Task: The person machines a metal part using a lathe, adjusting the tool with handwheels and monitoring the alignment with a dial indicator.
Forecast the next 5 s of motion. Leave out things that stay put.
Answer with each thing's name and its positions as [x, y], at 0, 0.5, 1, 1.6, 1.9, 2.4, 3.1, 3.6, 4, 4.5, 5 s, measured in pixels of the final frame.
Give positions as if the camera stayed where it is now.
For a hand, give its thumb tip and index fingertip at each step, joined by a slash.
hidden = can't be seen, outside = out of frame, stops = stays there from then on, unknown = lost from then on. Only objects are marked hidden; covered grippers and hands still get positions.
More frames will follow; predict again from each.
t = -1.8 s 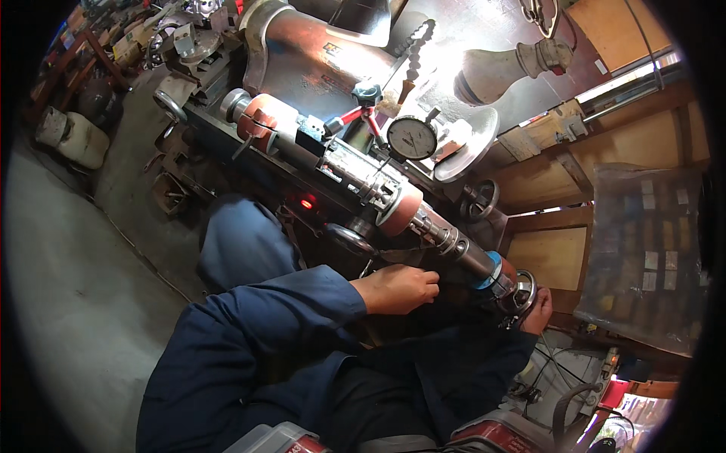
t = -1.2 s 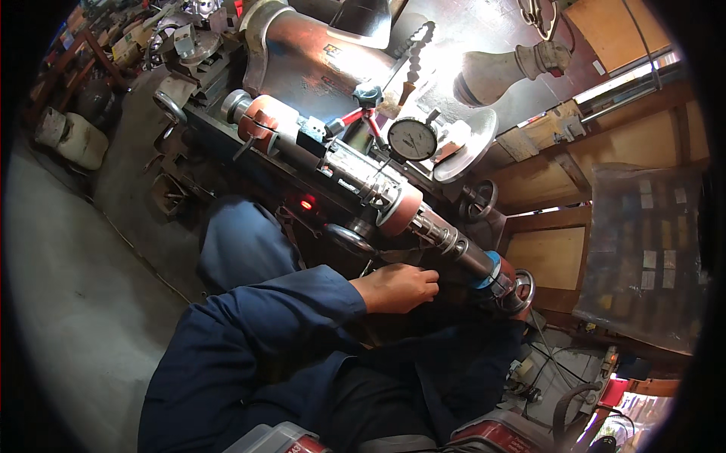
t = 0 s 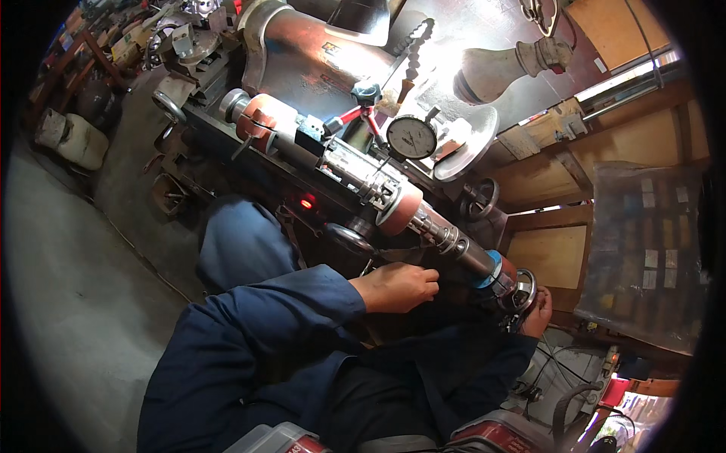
small metal hex key: hidden hidden hidden hidden hidden [378, 191] [382, 194] [385, 195] [382, 197] [413, 255] [429, 289]
left hand: [429, 300]/[424, 293] [428, 299]/[425, 291] [429, 299]/[425, 292] [429, 290]/[430, 283] [385, 206]/[384, 202] [377, 197]/[374, 194] [386, 200]/[374, 198] [390, 201]/[380, 201] [392, 207]/[381, 209] [412, 322]/[411, 313] [413, 302]/[411, 295]
right hand: [542, 291]/[535, 287] [518, 281]/[518, 278] [511, 289]/[510, 287] [541, 290]/[526, 286] [526, 301]/[520, 296] [510, 312]/[517, 306] [512, 311]/[516, 304] [513, 312]/[516, 304] [531, 300]/[536, 289] [508, 309]/[512, 305] [535, 306]/[532, 298]

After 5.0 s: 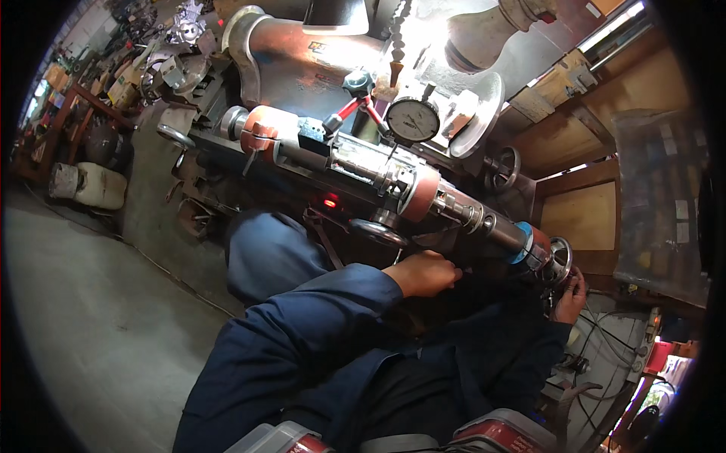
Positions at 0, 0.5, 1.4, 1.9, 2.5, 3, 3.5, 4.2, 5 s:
small metal hex key: [465, 271] [463, 271] hidden hidden hidden [463, 270] [462, 270] [439, 239] [392, 179]
left hand: [450, 286]/[448, 279] [451, 284]/[448, 277] [452, 281]/[448, 276] [451, 282]/[449, 276] [452, 282]/[449, 276] [451, 282]/[449, 274] [450, 281]/[449, 274] [466, 294]/[462, 284] [392, 186]/[389, 184]
right hand: [574, 275]/[570, 266] [578, 279]/[576, 269] [562, 250]/[559, 244] [547, 257]/[551, 249] [552, 283]/[552, 274] [574, 276]/[569, 268] [581, 252]/[573, 248] [551, 256]/[549, 251] [548, 279]/[556, 271]

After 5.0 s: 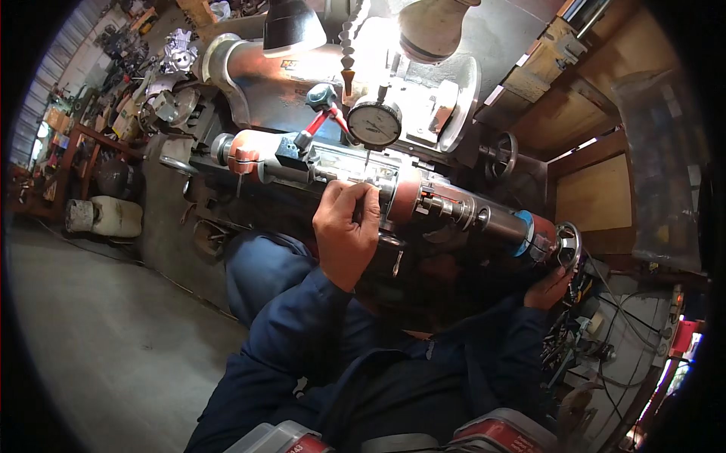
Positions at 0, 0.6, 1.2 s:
left hand: [374, 192]/[370, 190] [388, 195]/[381, 202] [390, 195]/[378, 199]

